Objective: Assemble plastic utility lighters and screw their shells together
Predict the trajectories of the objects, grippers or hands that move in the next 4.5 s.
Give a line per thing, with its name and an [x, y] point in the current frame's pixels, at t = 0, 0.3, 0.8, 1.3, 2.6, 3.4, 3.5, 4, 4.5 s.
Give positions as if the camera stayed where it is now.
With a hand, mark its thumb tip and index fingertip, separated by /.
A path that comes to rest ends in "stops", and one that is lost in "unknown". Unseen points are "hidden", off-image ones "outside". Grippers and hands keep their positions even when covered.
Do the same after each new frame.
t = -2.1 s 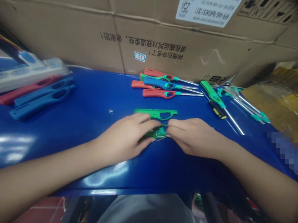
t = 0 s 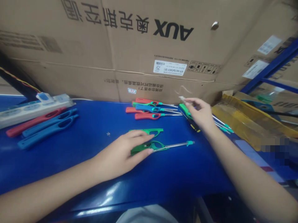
green lighter body with metal tube: [150, 147] [144, 149] [144, 148] [146, 149] stops
small white part with metal rod: [183, 99] [137, 126] [134, 125] [144, 138] [146, 144] stops
left hand: [151, 150]/[156, 138] [145, 131]/[147, 128] [140, 128]/[141, 132] [146, 140]/[144, 140] [149, 145]/[148, 144] [150, 145]/[149, 144] [150, 145]/[149, 144] [150, 146]/[149, 145] [149, 148]/[149, 146]
right hand: [185, 104]/[182, 102] [148, 140]/[137, 133] [151, 151]/[144, 146] [152, 153]/[151, 153] [152, 147]/[151, 146] [152, 144]/[152, 147] stops

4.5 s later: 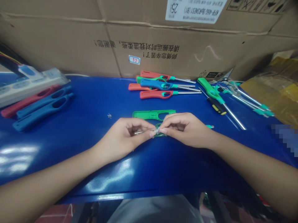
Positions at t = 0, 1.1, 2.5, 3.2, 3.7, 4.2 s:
small white part with metal rod: [155, 131] [155, 129] [156, 127] [156, 127] [155, 128] [149, 133]
left hand: [158, 134]/[158, 132] [158, 132]/[161, 134] [158, 132]/[158, 136] [159, 131]/[157, 134] [157, 130]/[156, 130] [148, 134]/[146, 134]
right hand: [160, 131]/[160, 134] [159, 130]/[162, 131] [160, 127]/[162, 130] [161, 125]/[163, 128] [160, 127]/[162, 129] [161, 123]/[161, 126]

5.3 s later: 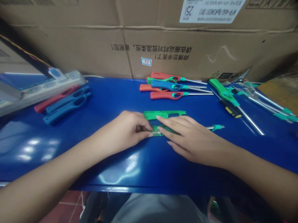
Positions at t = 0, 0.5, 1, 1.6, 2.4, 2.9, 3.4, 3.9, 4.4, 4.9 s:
green lighter body with metal tube: [157, 131] [157, 131] [157, 131] [160, 130] [167, 129] [168, 127] stops
left hand: [151, 134]/[153, 134] [151, 135]/[155, 136] [151, 134]/[155, 136] [153, 131]/[155, 128] [159, 137]/[170, 132] [158, 134]/[170, 133] stops
right hand: [170, 142]/[159, 130] [168, 144]/[158, 130] [167, 145]/[158, 130] [177, 130]/[169, 125] [176, 129]/[166, 128] [179, 129]/[179, 133] [183, 118]/[174, 119] [185, 129]/[183, 132] [184, 129]/[179, 127] [186, 131]/[178, 128]

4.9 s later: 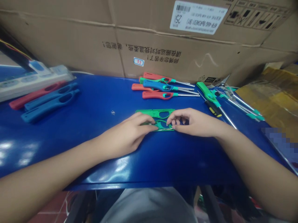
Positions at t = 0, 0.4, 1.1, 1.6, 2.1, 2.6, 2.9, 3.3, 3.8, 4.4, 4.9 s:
green lighter body with metal tube: [159, 126] [158, 126] [156, 126] [152, 129] [151, 129] [151, 129] [151, 129] [152, 130] [153, 126] [155, 126] [159, 121]
green lighter shell half: [156, 113] [156, 113] [160, 106] [155, 119] [153, 126] [152, 126] [152, 126] [153, 126] [153, 123] [155, 124] [159, 120]
left hand: [148, 131]/[160, 130] [147, 131]/[161, 130] [147, 127]/[159, 121] [145, 126]/[150, 118] [139, 132]/[146, 127] [141, 132]/[147, 126] [140, 132]/[146, 126] [141, 132]/[145, 126] [145, 129]/[145, 126] [152, 131]/[151, 130] [151, 127]/[153, 124]
right hand: [174, 128]/[167, 126] [174, 130]/[166, 129] [173, 109]/[174, 110] [162, 125]/[160, 115] [161, 131]/[159, 122] [160, 131]/[159, 123] [160, 132]/[159, 123] [160, 133]/[159, 122] [164, 128]/[158, 121] [163, 129]/[161, 126] [168, 124]/[170, 122]

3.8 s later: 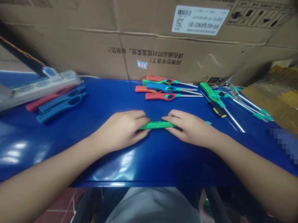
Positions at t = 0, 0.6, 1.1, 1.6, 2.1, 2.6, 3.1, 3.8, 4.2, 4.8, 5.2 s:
green lighter body with metal tube: [156, 126] [159, 126] [162, 121] [157, 127] [156, 130] [156, 125] [152, 113] [154, 112] [157, 118] stops
green lighter shell half: [156, 124] [159, 124] [162, 120] [158, 125] [156, 128] [156, 124] [153, 111] [154, 111] [157, 117] stops
left hand: [148, 130]/[149, 126] [156, 131]/[155, 130] [154, 127]/[156, 124] [155, 134]/[158, 124] [156, 136]/[155, 131] [153, 131]/[157, 124] [149, 118]/[150, 113] [143, 115]/[150, 107] [156, 123]/[147, 131] [155, 121]/[144, 132] [155, 124]/[144, 133]
right hand: [167, 129]/[161, 122] [166, 130]/[164, 126] [171, 124]/[173, 122] [169, 125]/[165, 126] [167, 133]/[159, 127] [170, 129]/[171, 129] [190, 114]/[188, 109] [188, 114]/[184, 112] [180, 116]/[177, 116] [178, 119]/[176, 119] [178, 121]/[177, 122]

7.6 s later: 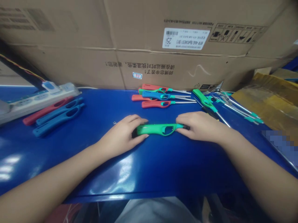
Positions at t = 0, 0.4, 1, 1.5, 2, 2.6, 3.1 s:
green lighter body with metal tube: [158, 129] [159, 131] [162, 131] [165, 134] [162, 137] [161, 138] [166, 136]
green lighter shell half: [158, 128] [159, 129] [162, 130] [165, 133] [162, 136] [161, 137] [166, 135]
black and yellow screwdriver: [210, 112] [210, 110] [210, 109] [187, 103] [129, 111] [127, 112] [176, 104]
tiny metal screw: hidden hidden [114, 123] [114, 123] [114, 123] [114, 117] [153, 128]
left hand: [148, 135]/[149, 124] [147, 135]/[148, 126] [150, 137]/[152, 128] [150, 141]/[156, 131] [154, 150]/[158, 136] [153, 149]/[157, 136] [154, 147]/[158, 132]
right hand: [176, 129]/[183, 130] [190, 111]/[196, 111] [202, 115]/[209, 115] [182, 103]/[181, 103] [136, 112]/[136, 112] [135, 111]/[137, 110] [184, 89]/[179, 100]

